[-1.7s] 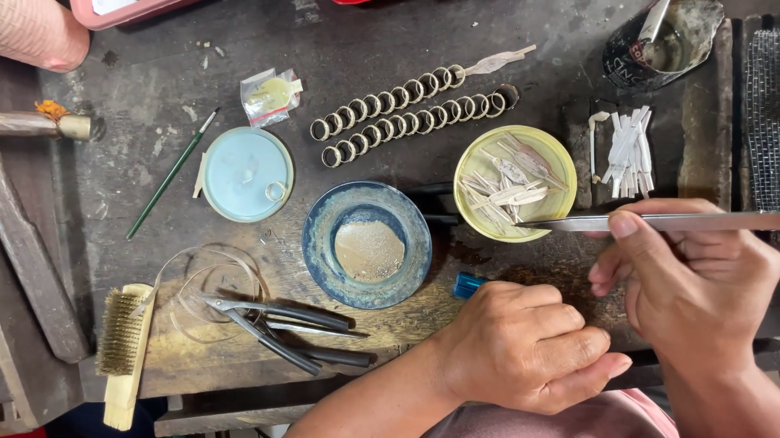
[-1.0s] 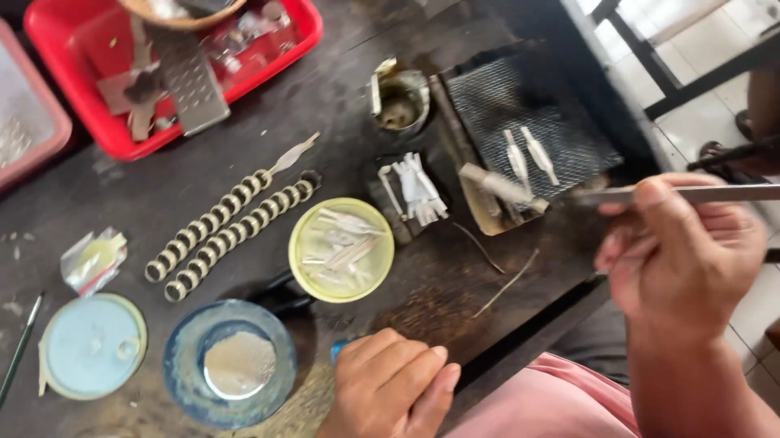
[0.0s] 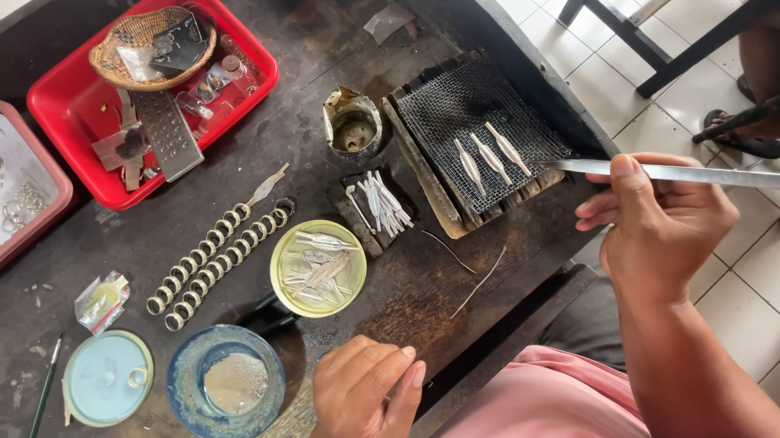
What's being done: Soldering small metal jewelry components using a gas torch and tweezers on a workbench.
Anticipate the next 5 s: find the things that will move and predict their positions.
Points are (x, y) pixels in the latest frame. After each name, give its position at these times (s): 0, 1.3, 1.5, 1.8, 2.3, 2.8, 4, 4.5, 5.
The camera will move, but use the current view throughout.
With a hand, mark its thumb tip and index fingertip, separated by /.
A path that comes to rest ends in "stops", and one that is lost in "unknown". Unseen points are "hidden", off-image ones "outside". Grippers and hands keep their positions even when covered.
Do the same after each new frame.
long metal tweezers: (670, 173) (638, 188) (641, 200) (644, 214) (520, 275) (419, 324) (401, 307) stops
left hand: (419, 365)/(412, 357) (422, 364)/(413, 357) (422, 366)/(414, 356) (420, 363)/(413, 355) (406, 367)/(397, 366) (340, 359)/(339, 349) (338, 345)/(340, 339) (354, 335)/(356, 329) (353, 360)/(355, 329)
right hand: (619, 154)/(615, 169) (599, 168)/(600, 173) (603, 179)/(605, 184) (601, 191)/(602, 198) (610, 272)/(601, 255) (426, 339)/(397, 318) unknown

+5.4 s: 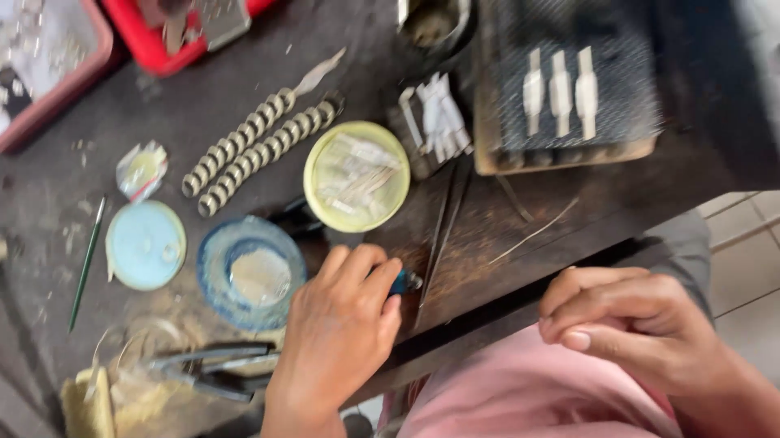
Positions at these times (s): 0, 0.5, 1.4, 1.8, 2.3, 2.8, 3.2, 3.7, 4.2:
blue lighter: (401, 282) (414, 266) (431, 255) (419, 262) (411, 286) (592, 368) (646, 272) (672, 279) (611, 212)
gas torch with curved black neck: hidden hidden hidden (751, 233) outside outside (763, 182) (722, 202) (743, 222)
left hand: (395, 298)/(395, 272) (418, 279)/(416, 253) (433, 264)/(434, 240) (418, 278)/(420, 254) (394, 284)/(425, 267) (626, 382)/(619, 360) (725, 283)/(708, 226) (749, 303)/(749, 276) (635, 213)/(643, 193)
right hand: (567, 339)/(550, 339) outside/(772, 167) (597, 260)/(593, 257) (638, 255)/(637, 256) outside (722, 348)/(711, 313) (716, 297)/(710, 278) (714, 324)/(700, 290) (712, 309)/(699, 283)

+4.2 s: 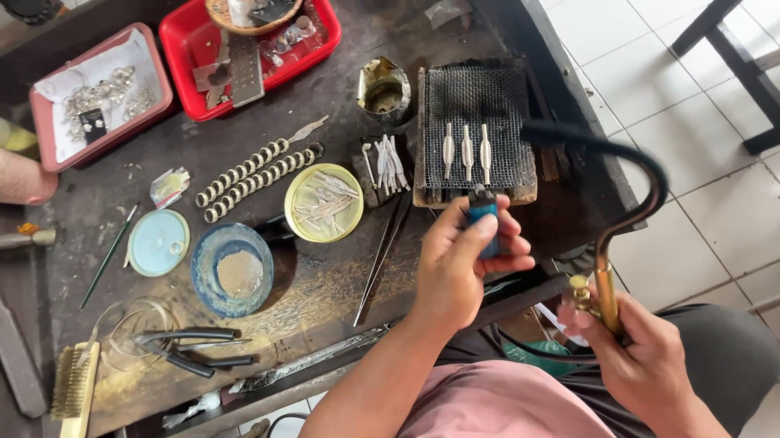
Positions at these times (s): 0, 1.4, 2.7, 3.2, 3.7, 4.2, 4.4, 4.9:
long metal tweezers: (381, 258) (381, 258) (348, 290) (344, 290) (364, 301) (357, 275) (366, 252) (384, 207)
blue lighter: (484, 224) (320, 310) (313, 300) stops
gas torch with curved black neck: (602, 249) (637, 246) (655, 236) (682, 237) (687, 256) (686, 259) stops
left hand: (493, 222)/(505, 212) (328, 320)/(323, 290) (321, 320)/(315, 317) (366, 268)/(359, 255) (387, 285)/(382, 270) (395, 268)/(391, 256) (400, 248)/(397, 241) (415, 210)/(409, 219)
right hand: (583, 319)/(577, 299) (654, 323)/(651, 307) (659, 291)/(661, 292) (669, 293)/(675, 286) (673, 314)/(683, 320) (671, 313)/(678, 304) (668, 313)/(678, 306) (670, 320)/(677, 313)

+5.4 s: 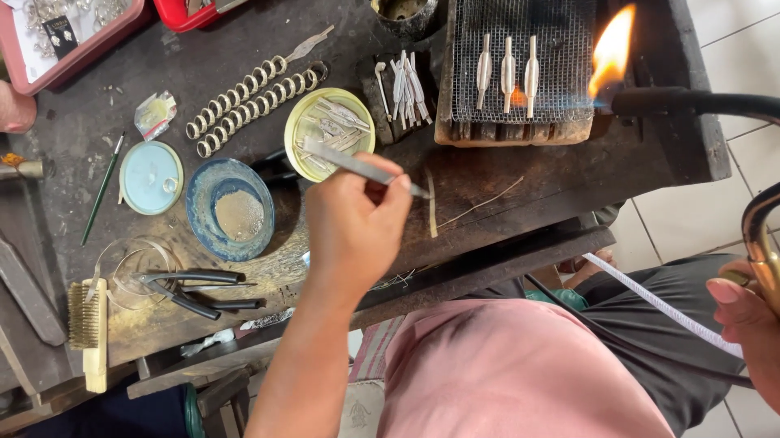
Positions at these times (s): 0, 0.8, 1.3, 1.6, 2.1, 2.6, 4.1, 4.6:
long metal tweezers: (366, 168) (385, 138) (327, 185) (396, 115) (422, 130) (417, 126) (351, 5) (404, 122)
gas torch with curved black neck: (756, 221) (708, 88) (716, 202) (757, 188) (718, 202) (730, 214) (777, 217) (740, 179)
short thin solder strip: (431, 203) (423, 207) (434, 156) (509, 52) (514, 64) (511, 49) outside (494, 38)
left hand: (404, 179)/(408, 187) (405, 175)/(406, 192) (358, 177)/(360, 169) (431, 102)/(427, 93) (456, 103)/(453, 97) (448, 106)/(445, 100) outside (421, 106)/(421, 106)
right hand: (715, 286)/(722, 277) (725, 286)/(731, 286) (704, 270)/(703, 271) (727, 263)/(731, 265) (700, 262)/(701, 265) (689, 261)/(698, 256) (723, 264)/(721, 261) (733, 256)/(732, 247)

